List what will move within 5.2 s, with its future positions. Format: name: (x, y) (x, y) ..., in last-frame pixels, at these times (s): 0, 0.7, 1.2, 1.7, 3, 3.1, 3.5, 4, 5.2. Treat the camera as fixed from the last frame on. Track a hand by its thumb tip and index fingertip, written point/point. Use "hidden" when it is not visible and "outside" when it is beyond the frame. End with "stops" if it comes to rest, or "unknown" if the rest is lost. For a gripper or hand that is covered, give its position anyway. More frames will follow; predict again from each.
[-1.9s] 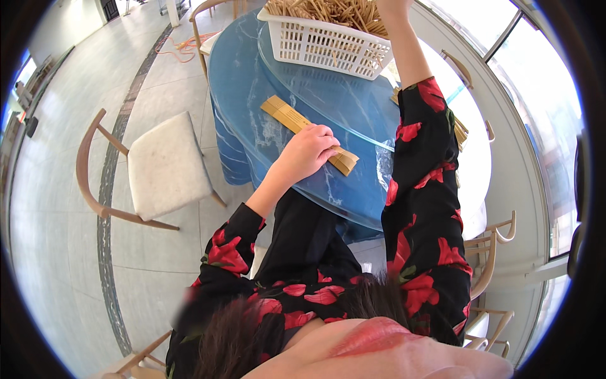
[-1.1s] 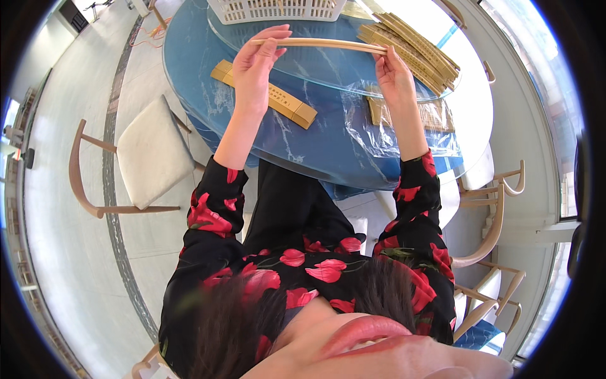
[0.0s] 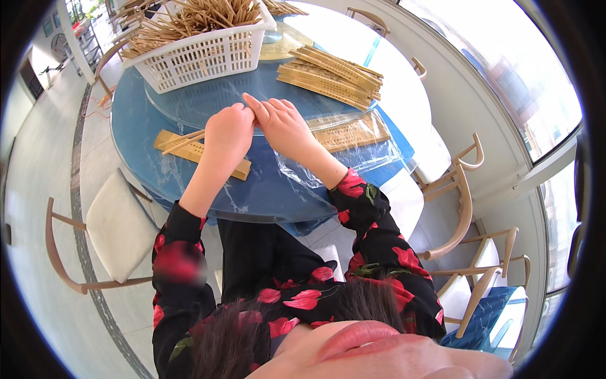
pair of wooden chopsticks: (216, 131) (244, 128) (265, 105) (263, 109) (286, 115) (286, 114) (282, 118) (286, 113) (286, 124)
golden paper chopstick sleeve: (199, 153) (199, 153) (199, 153) (204, 155) (229, 130) (229, 128) (229, 133) (227, 130) (214, 127)
left hand: (254, 117)/(246, 122) (180, 99)/(203, 92) (226, 164)/(230, 150) (226, 158)/(227, 152) (260, 131)/(265, 117) (260, 134)/(265, 118) (257, 137)/(263, 125) (258, 133)/(261, 121) (245, 122)/(245, 120)
right hand: (258, 123)/(249, 101) (249, 135)/(245, 123) (269, 111)/(271, 109) (264, 116)/(267, 111) (268, 129)/(272, 130) (268, 127)/(272, 129) (267, 132)/(273, 133) (269, 121)/(275, 120) (285, 128)/(287, 122)

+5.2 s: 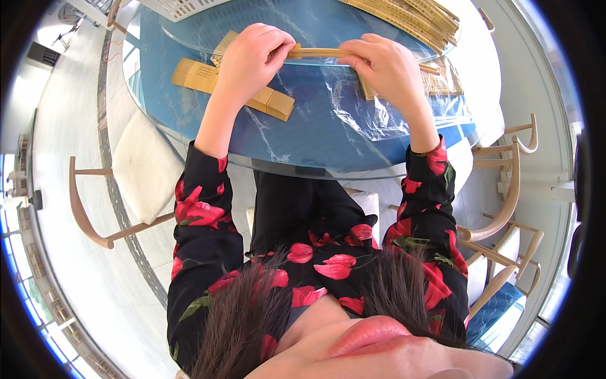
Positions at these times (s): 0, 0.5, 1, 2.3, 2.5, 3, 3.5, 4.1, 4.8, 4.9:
pair of wooden chopsticks: (343, 53) (320, 9) (292, 35) (272, 11) (288, 7) (298, 19) (281, 47) hidden hidden hidden
golden paper chopstick sleeve: (244, 55) outside (233, 6) outside outside outside (247, 8) outside outside outside
left hand: (287, 47)/(287, 44) (342, 66)/(340, 54) outside outside outside outside (218, 0)/outside (298, 6)/(323, 17) (352, 37)/(352, 27) (353, 37)/(352, 28)
right hand: (342, 58)/(344, 51) (351, 40)/(355, 37) (318, 59)/(323, 58) (305, 62)/(305, 72) (318, 61)/(320, 72) (325, 60)/(318, 78) (309, 84)/(301, 92) (319, 62)/(322, 73) (440, 24)/(435, 33) (442, 25)/(439, 34)

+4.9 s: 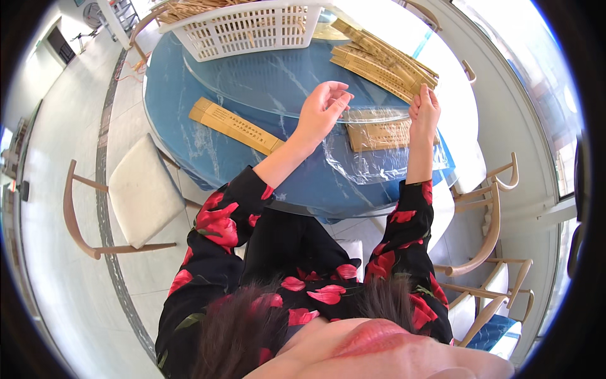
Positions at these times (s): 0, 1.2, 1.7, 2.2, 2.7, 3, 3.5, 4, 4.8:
golden paper chopstick sleeve: (383, 55) (391, 66) stops
pair of wooden chopsticks: hidden hidden hidden (191, 6) (276, 95) (308, 112) (299, 96) (314, 93) (313, 96)
left hand: (346, 96)/(347, 88) (171, 0)/(171, 4) (148, 6)/(150, 6) (141, 7)/(141, 9) (195, 38)/(215, 79) (264, 61)/(279, 63) (235, 27)/(265, 20) (266, 144)/(275, 134) (268, 142)/(274, 136)
right hand: (422, 82)/(419, 91) (377, 89)/(372, 80) (372, 89)/(367, 80) (362, 92)/(357, 85) (330, 106)/(322, 94) (313, 129)/(305, 111) (306, 113)/(312, 106) (323, 107)/(327, 104) (322, 109)/(325, 106)

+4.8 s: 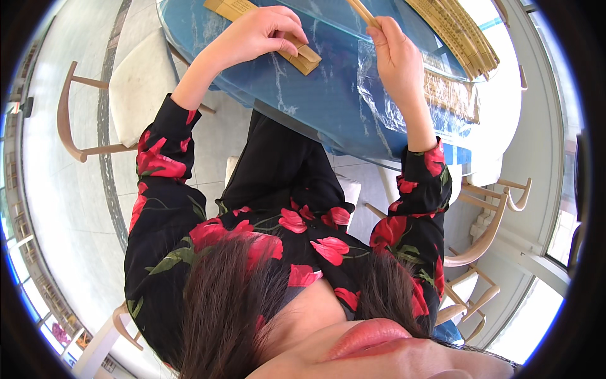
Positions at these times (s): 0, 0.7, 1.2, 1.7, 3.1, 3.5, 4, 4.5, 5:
pair of wooden chopsticks: (362, 11) (403, 26) (390, 40) (376, 18) (409, 20) (425, 48) (429, 48) (412, 48) (395, 42)
golden paper chopstick sleeve: (263, 31) (325, 5) (313, 17) (305, 6) (307, 8) (303, 5) (302, 4) (304, 2) outside
left hand: (292, 47)/(302, 42) (366, 11)/(371, 10) (364, 28)/(366, 24) (357, 34)/(374, 25) (352, 26)/(355, 11) (347, 19)/(352, 4) (343, 16)/(348, 2) (355, 22)/(357, 13) (358, 14)/(364, 12)
right hand: (368, 28)/(373, 27) (384, 28)/(378, 31) (366, 40)/(369, 46) (363, 32)/(366, 36) (404, 29)/(403, 15) (422, 51)/(416, 38) (424, 53)/(422, 39) (408, 51)/(404, 40) (386, 45)/(392, 39)

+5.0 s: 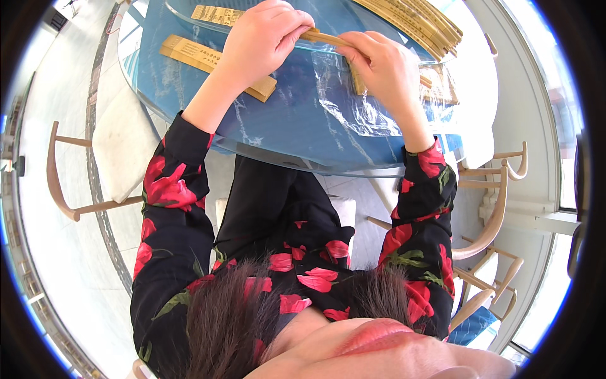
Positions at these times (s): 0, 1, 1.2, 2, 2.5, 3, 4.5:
pair of wooden chopsticks: (348, 45) (332, 12) (297, 15) (305, 24) (263, 47) hidden hidden
golden paper chopstick sleeve: (254, 21) outside outside outside (222, 12) (277, 4) (418, 3)
left hand: (303, 26)/(309, 22) outside outside outside outside/(207, 3) outside (342, 27)/(352, 29)
right hand: (340, 50)/(345, 42) (347, 38)/(347, 30) (354, 47)/(351, 51) (335, 58)/(338, 78) (301, 89)/(291, 101) (294, 78)/(306, 76) (433, 21)/(422, 19)

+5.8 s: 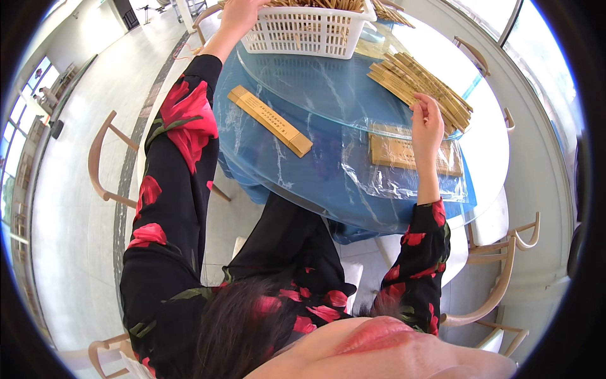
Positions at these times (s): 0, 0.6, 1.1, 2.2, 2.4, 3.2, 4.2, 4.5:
pair of wooden chopsticks: hidden hidden (258, 11) (378, 132) (386, 138) (387, 141) (396, 126) (396, 126)
golden paper chopstick sleeve: (270, 119) (270, 119) (270, 119) (270, 119) (270, 119) (279, 114) (324, 107) (324, 108)
left hand: (271, 7)/(269, 4) (261, 0)/(262, 2) (182, 58)/(184, 54) (309, 130)/(317, 132) (296, 133)/(305, 123) (297, 119)/(300, 118) (359, 102)/(361, 102) (361, 106)/(360, 105)
right hand: (419, 108)/(417, 98) (411, 109)/(409, 102) (388, 111)/(384, 100) (355, 133)/(356, 130) (355, 126)/(367, 128) (360, 126)/(369, 128) (373, 116)/(375, 124) (372, 119)/(374, 121)

